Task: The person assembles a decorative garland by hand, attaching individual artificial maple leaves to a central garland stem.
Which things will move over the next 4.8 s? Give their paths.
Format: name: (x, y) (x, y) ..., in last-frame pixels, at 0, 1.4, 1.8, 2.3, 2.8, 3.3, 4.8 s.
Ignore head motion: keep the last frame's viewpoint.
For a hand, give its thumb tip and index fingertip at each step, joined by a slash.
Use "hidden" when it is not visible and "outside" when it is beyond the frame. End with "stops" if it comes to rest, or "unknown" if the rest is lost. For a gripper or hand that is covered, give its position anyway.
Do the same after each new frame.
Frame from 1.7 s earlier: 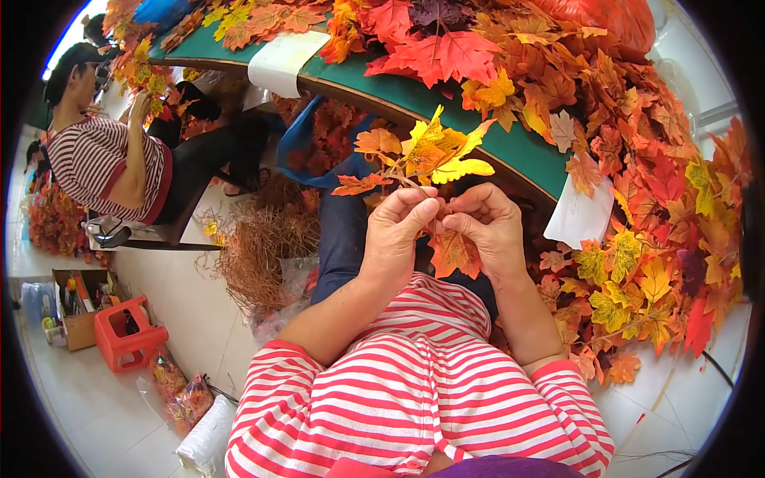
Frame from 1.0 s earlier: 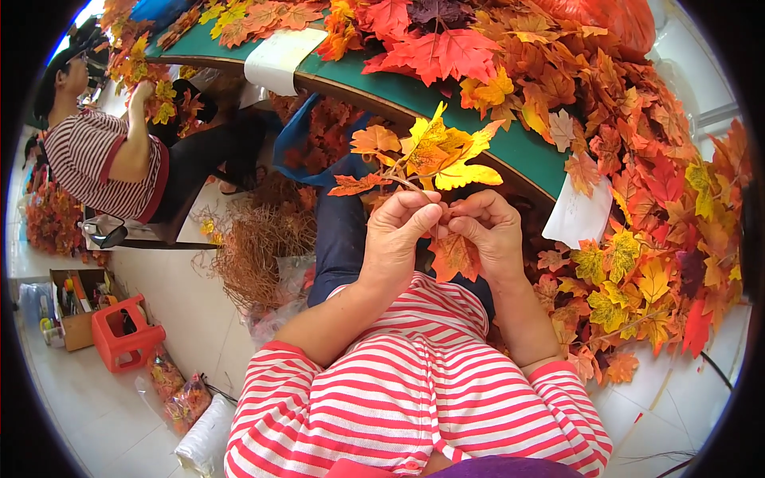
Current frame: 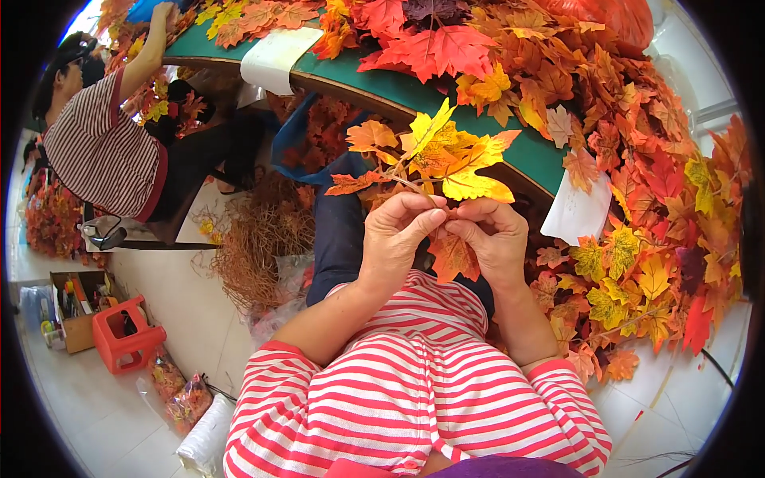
brown garland stem with autumn leaves: (418, 182) (438, 191) (447, 184) (445, 176) (441, 175) (413, 197) (415, 183)
orange-red veined maple leaf: (453, 256) (443, 257) (466, 215) (457, 208) hidden hidden (435, 147)
left hand: (437, 211)/(438, 206) (424, 209)/(431, 201) (446, 215)/(442, 180) (428, 190)/(435, 178) (423, 189)/(434, 181) (420, 184)/(427, 174) (390, 177)/(396, 170)
right hand: (455, 224)/(461, 210) (438, 216)/(442, 202) (456, 178)/(454, 171) (471, 164)/(465, 163) (473, 175)/(463, 177) (418, 198)/(413, 182) outside

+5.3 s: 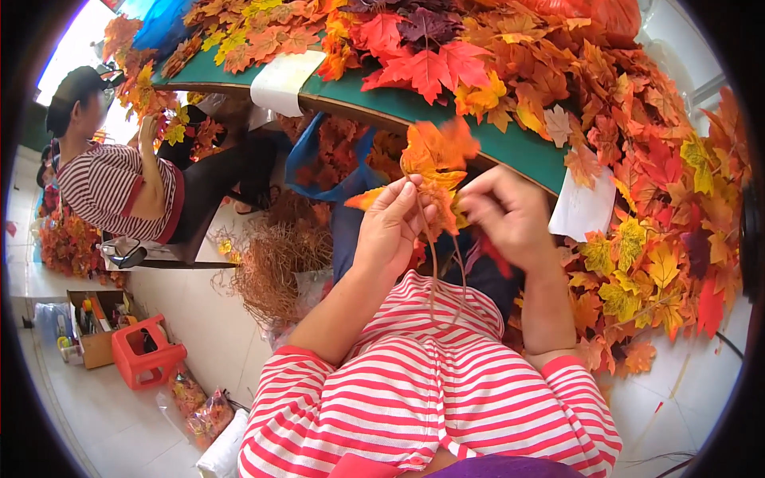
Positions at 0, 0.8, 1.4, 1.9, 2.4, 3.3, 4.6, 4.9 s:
brown garland stem with autumn leaves: (424, 191) (428, 203) (433, 204) (441, 202) (445, 200) (396, 199) (407, 167) (406, 168)
orange-red veined maple leaf: (445, 143) (457, 160) (471, 168) (467, 165) (477, 153) (373, 150) (375, 121) (383, 121)
bright red maple leaf: (493, 253) (463, 259) (464, 262) (472, 248) (479, 236) (397, 127) (398, 105) (406, 110)
golden orange maple leaf: hidden hidden hidden hidden hidden hidden (547, 81) (572, 68)
left hand: (406, 187)/(414, 181) (421, 206)/(432, 199) (431, 212)/(439, 208) (428, 213)/(439, 199) (424, 197)/(440, 185) (388, 209)/(394, 203) (400, 183)/(397, 172) (404, 183)/(402, 172)
right hand: (471, 198)/(475, 196) (443, 220)/(446, 199) (444, 221)/(450, 197) (443, 222)/(442, 195) (454, 192)/(450, 177) (407, 201)/(395, 183) (558, 94)/(563, 96) (581, 87)/(577, 86)

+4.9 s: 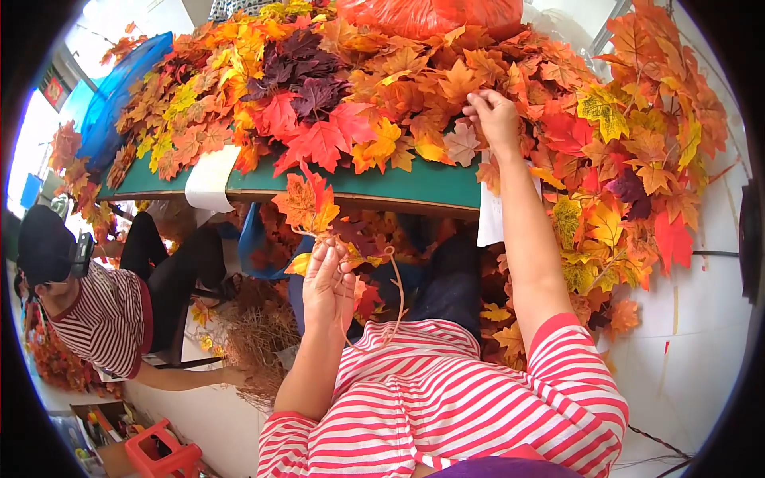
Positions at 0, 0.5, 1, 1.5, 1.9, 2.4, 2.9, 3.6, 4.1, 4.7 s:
brown garland stem with autumn leaves: (329, 237) (326, 239) (335, 237) (337, 245) (325, 244) (342, 246) (342, 248) (341, 248) (341, 248) (351, 254)
orange-red veined maple leaf: (298, 202) (297, 201) (306, 196) (306, 211) (288, 212) (308, 203) (302, 204) (297, 207) (300, 205) (316, 208)
bright red maple leaf: (314, 185) (316, 183) (329, 174) (316, 185) (294, 186) (318, 180) (313, 181) (307, 185) (310, 185) (371, 202)
dark purple maple leaf: (353, 233) (359, 237) (369, 236) (358, 238) (349, 242) hidden hidden hidden hidden hidden
golden orange maple leaf: (460, 84) (417, 196) (376, 163) (354, 205) (391, 214) (384, 276) (389, 279) (391, 280) (388, 279) (397, 286)
left hand: (330, 251)/(327, 241) (333, 252)/(331, 241) (344, 248)/(343, 237) (349, 248)/(352, 241) (333, 252)/(333, 246) (349, 256)/(353, 248) (350, 256)/(355, 247) (354, 260)/(356, 250) (358, 261)/(361, 252) (369, 264)/(373, 257)
right hand: (473, 98)/(470, 98) (431, 161)/(435, 120) (387, 224)/(379, 176) (365, 245)/(356, 220) (399, 224)/(391, 212) (372, 259)/(363, 210) (376, 260)/(365, 213) (374, 260)/(369, 218) (376, 262)/(369, 220) (379, 264)/(369, 225)

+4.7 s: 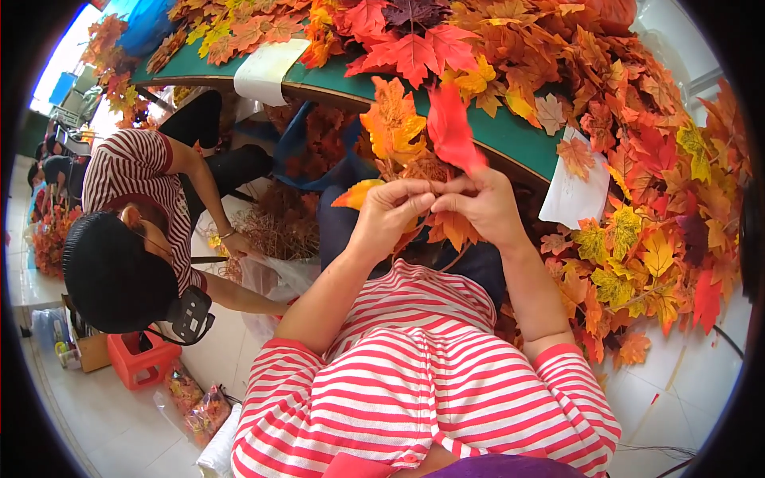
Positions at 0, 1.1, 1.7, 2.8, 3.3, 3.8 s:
brown garland stem with autumn leaves: (412, 177) (382, 159) (397, 162) (319, 205) (300, 236) (301, 230)
orange-red veined maple leaf: (388, 116) (331, 115) (366, 116) (270, 178) (257, 223) (253, 218)
bright red maple leaf: (452, 129) (348, 85) (387, 91) (268, 155) (260, 204) (257, 199)
dark purple maple leaf: hidden hidden hidden (316, 181) (304, 216) (297, 215)
golden orange maple leaf: (453, 227) (421, 176) (434, 189) (324, 204) (313, 243) (305, 240)
left hand: (430, 194)/(435, 188) (399, 177)/(402, 175) (409, 187)/(411, 187) (311, 215)/(317, 210) (294, 260)/(299, 255) (284, 258)/(290, 252)
right hand: (441, 197)/(441, 153) (491, 133)/(489, 123) (482, 30)/(477, 15) (533, 45)/(527, 30) (521, 53)/(513, 41) (533, 53)/(520, 36)

